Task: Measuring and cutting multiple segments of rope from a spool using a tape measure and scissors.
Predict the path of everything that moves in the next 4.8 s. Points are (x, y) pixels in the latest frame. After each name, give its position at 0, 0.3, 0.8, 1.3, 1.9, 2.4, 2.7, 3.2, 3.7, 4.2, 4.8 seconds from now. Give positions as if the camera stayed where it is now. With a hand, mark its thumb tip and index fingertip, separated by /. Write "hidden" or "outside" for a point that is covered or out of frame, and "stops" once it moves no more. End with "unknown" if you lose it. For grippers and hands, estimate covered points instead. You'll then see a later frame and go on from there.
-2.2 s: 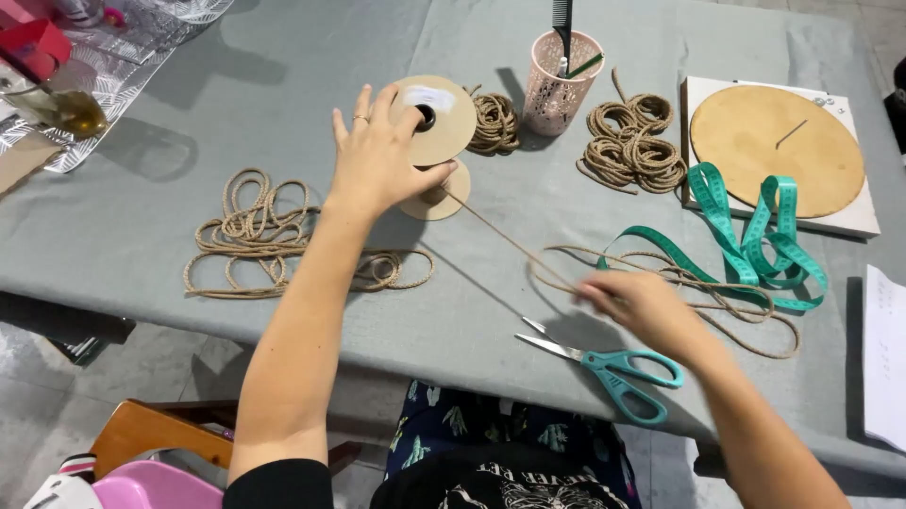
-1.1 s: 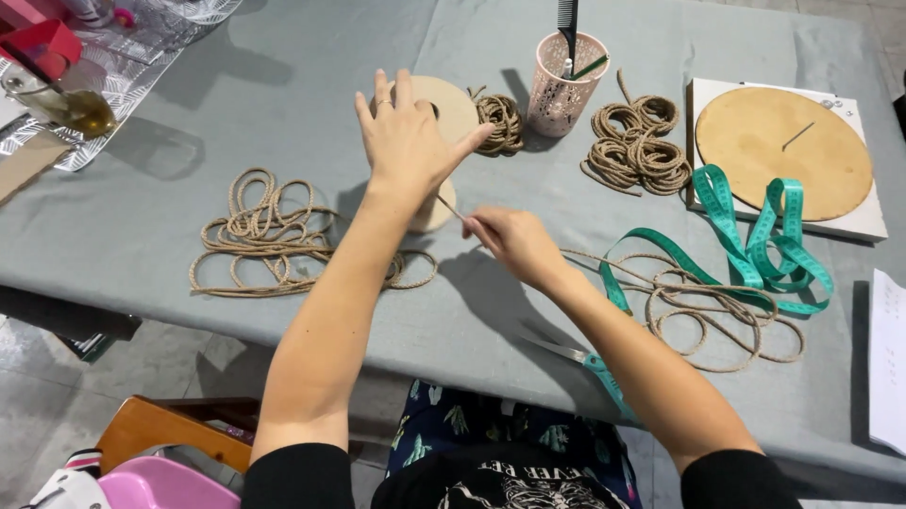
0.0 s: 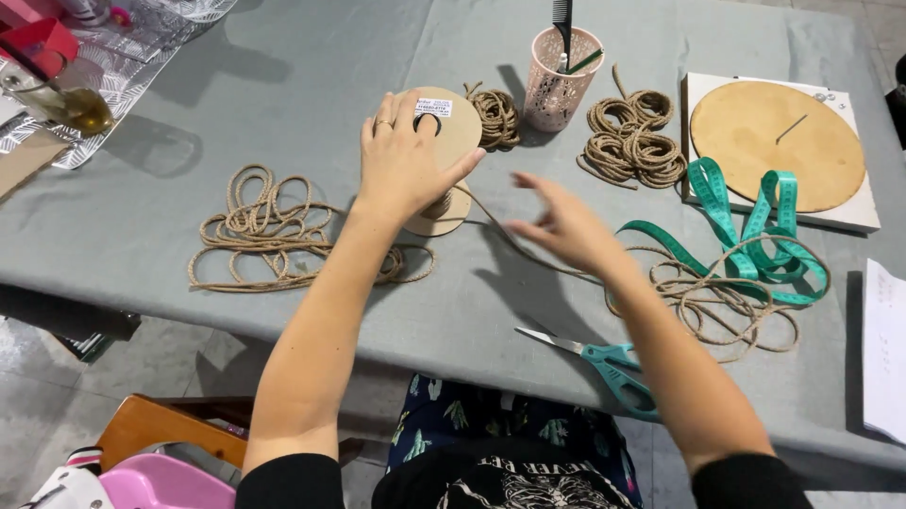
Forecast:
cardboard rope spool: (439, 153) (434, 153) (436, 156) (433, 155) (458, 150) (444, 140) (449, 134) stops
teal tape measure: (750, 243) (750, 243) (750, 243) (750, 243) (750, 243) (750, 243) (748, 243) (763, 240) (828, 220) (763, 242) (747, 237)
tan rope length: (715, 300) (705, 296) (697, 300) (706, 299) (713, 291) (751, 288) (751, 288) (751, 288) (713, 312) (693, 317) (723, 311)
left hand: (479, 153)/(429, 124) (471, 142)/(424, 122) (457, 128)/(423, 133) (469, 144)/(419, 119) (483, 143)/(449, 122) (477, 153)/(427, 114) (518, 191)/(492, 154) (636, 327)/(634, 296) (630, 68)/(656, 64) (583, 226)/(592, 241) (557, 240)/(562, 252)
right hand: (505, 226)/(511, 173) (475, 226)/(476, 241) (769, 304)/(755, 314) (481, 223)/(487, 169) (621, 284)/(616, 281) (659, 220)/(644, 187) (626, 307)/(630, 298) (649, 316)/(646, 321) (762, 313)/(760, 305) (814, 332)/(812, 314) (877, 346)/(878, 340)

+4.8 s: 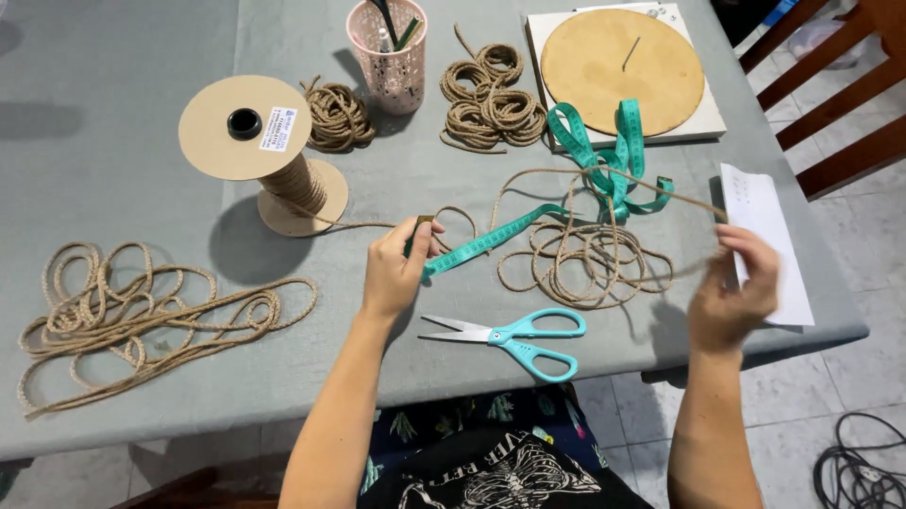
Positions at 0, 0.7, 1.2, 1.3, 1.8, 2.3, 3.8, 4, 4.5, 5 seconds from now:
teal tape measure: (597, 177) (599, 177) (598, 177) (598, 175) (592, 170) (585, 173) (519, 216) (503, 238) (465, 232) (483, 255)
tan rope length: (602, 252) (577, 252) (602, 249) (609, 247) (572, 247) (549, 245) (432, 241) (411, 242) (356, 252) (419, 298)
left hand: (427, 228)/(441, 236) (432, 227)/(447, 229) (378, 210)/(405, 204) (378, 211)/(406, 206) (413, 215)/(413, 207) (442, 231)/(442, 226) (337, 245)/(351, 233) (266, 266)/(275, 252) (99, 317)/(104, 306) (262, 277)/(277, 235)
right hand: (730, 248)/(731, 242) (592, 279)/(586, 257) (507, 242)/(504, 244) (493, 236)/(503, 237) (553, 207)/(551, 200) (444, 241)/(442, 235) (498, 240)/(479, 244) (532, 230)/(527, 241) (574, 201)/(571, 213) (503, 250)/(495, 252)

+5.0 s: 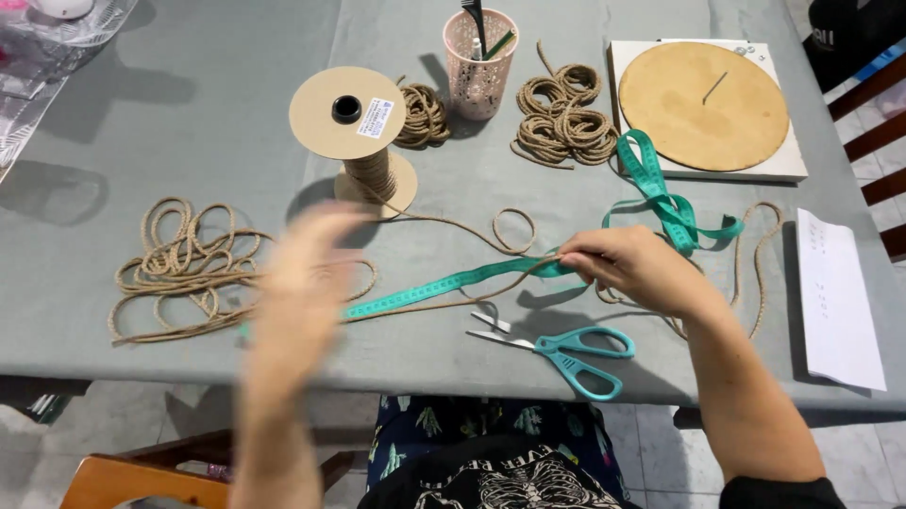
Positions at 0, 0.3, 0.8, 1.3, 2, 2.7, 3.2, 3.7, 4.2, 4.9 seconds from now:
teal tape measure: (545, 266) (542, 268) (488, 254) (453, 258) (421, 256) (406, 266) (470, 247) (465, 252) (458, 253) (420, 250)
tan rope length: (474, 298) (416, 307) (483, 245) (440, 251) (413, 262) (357, 274) (429, 253) (416, 261) (407, 266) (406, 271)
left hand: (350, 253)/(365, 217) (538, 252)/(526, 275) (375, 245)/(370, 274) (284, 259)/(263, 292) (224, 272)/(217, 274) (528, 242)/(514, 258) (412, 237)/(396, 263) (399, 242)/(375, 269) (383, 242)/(361, 271) (421, 246)/(408, 245)
right hand: (566, 264)/(556, 265) (550, 250)/(547, 267) (603, 239)/(598, 260) (615, 241)/(625, 261) (613, 243)/(608, 251) (579, 238)/(580, 258) (622, 237)/(622, 250) (613, 236)/(613, 251) (614, 237)/(607, 247) (593, 231)/(588, 229)

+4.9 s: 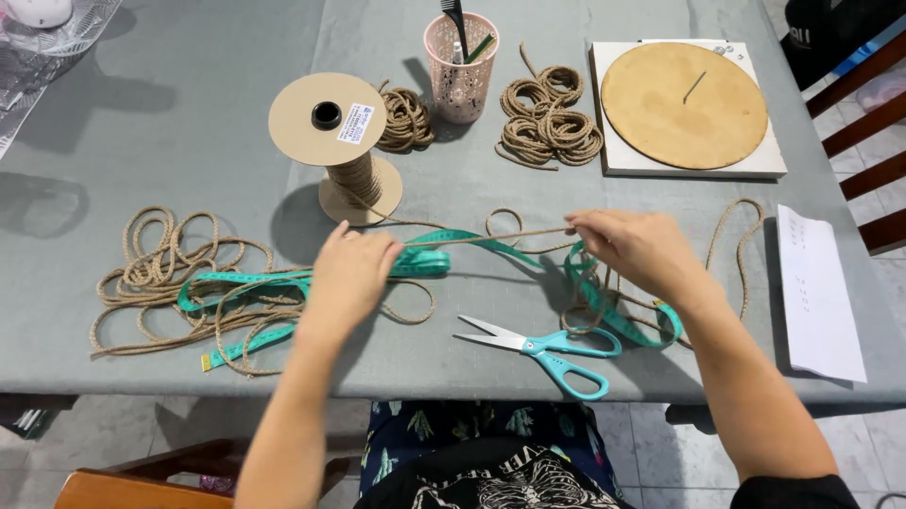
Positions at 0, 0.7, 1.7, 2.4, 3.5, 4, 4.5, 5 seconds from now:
teal tape measure: (422, 259) (422, 259) (422, 259) (422, 259) (413, 250) (497, 181) (592, 103) (550, 182)
teal-handled scissors: (541, 346) (543, 345) (561, 335) (553, 319) (548, 353) stops
tan rope length: (396, 276) (379, 277) (375, 280) (375, 280) (363, 286) (282, 321) (307, 297) (436, 321)
left hand: (411, 250)/(398, 250) (527, 250)/(528, 250) (545, 274)/(535, 283) (541, 289)/(539, 294) (451, 341)/(451, 341) (445, 213)/(445, 210) (474, 230)/(475, 237) (549, 94)/(561, 108)
right hand: (582, 233)/(577, 230) (577, 360)/(569, 333) (549, 358)/(536, 354) (537, 349)/(535, 349) (506, 253)/(516, 241) unknown

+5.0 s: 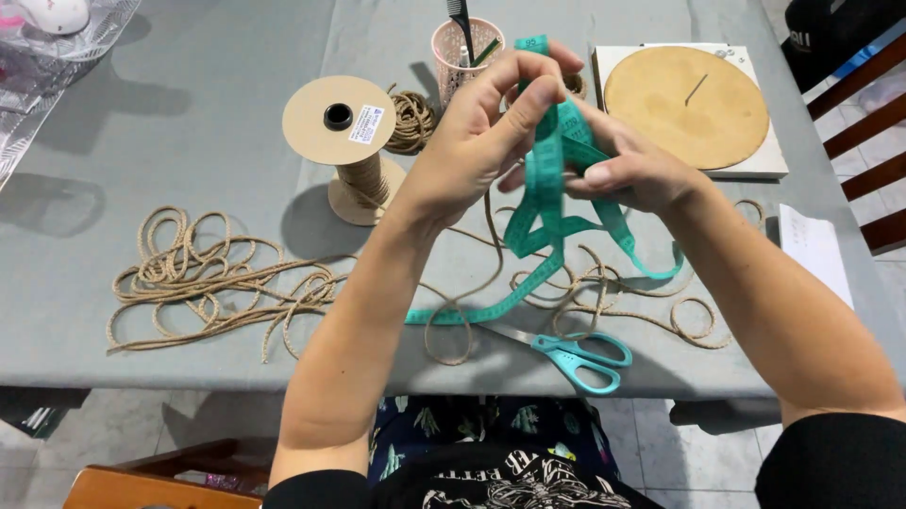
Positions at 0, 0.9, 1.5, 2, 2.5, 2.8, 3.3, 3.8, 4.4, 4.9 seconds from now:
teal tape measure: (555, 170) (576, 136) (542, 51) (528, 15) (541, 49) stops
tan rope length: (446, 304) (439, 290) (375, 271) (371, 270) (391, 263) (396, 267) (399, 278) (394, 283) (395, 284) (507, 221)
tan rope strand: (637, 293) (637, 293) (637, 293) (637, 293) (637, 293) (637, 293) (601, 286) (591, 289) (589, 291) (591, 280)
left hand: (554, 86)/(565, 100) (598, 175)/(595, 187) (465, 303)/(467, 299) (442, 317)/(444, 321) (455, 313)/(461, 312) (482, 306)/(485, 310) (562, 255)/(566, 253) (571, 270)/(572, 264) (575, 260)/(588, 261) (420, 242)/(422, 276)
right hand: (574, 188)/(525, 91) (582, 191)/(559, 125) unknown

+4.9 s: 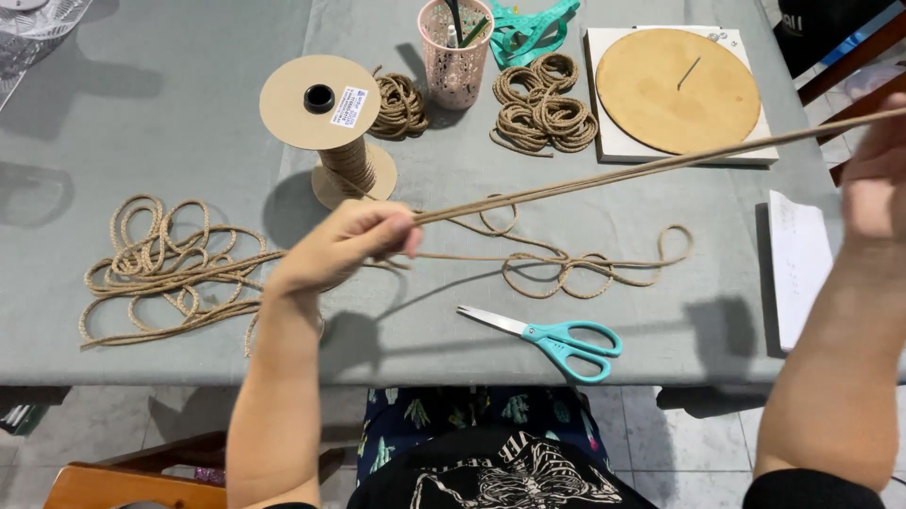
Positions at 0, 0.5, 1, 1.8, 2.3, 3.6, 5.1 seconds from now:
teal-handled scissors: (544, 334) (544, 334) (544, 334) (544, 334) (544, 334) (544, 334) (585, 346)
tan rope length: (495, 202) (560, 257) (580, 243) (637, 235) (628, 237) (627, 237) (656, 234)
tan rope strand: (580, 262) (511, 257) (559, 260) (616, 243) (591, 246) (555, 255) (566, 256)
left hand: (406, 222)/(409, 258) (404, 229)/(410, 260) (543, 230)/(538, 262) (441, 251)/(431, 222) (612, 216)/(609, 240) (513, 268)/(521, 290) (530, 285)/(573, 243)
right hand: outside/(901, 91) (796, 159)/(782, 164) (611, 202)/(600, 233) (703, 185)/(709, 218) (653, 188)/(682, 214) (665, 183)/(652, 183) (636, 376)/(608, 335)

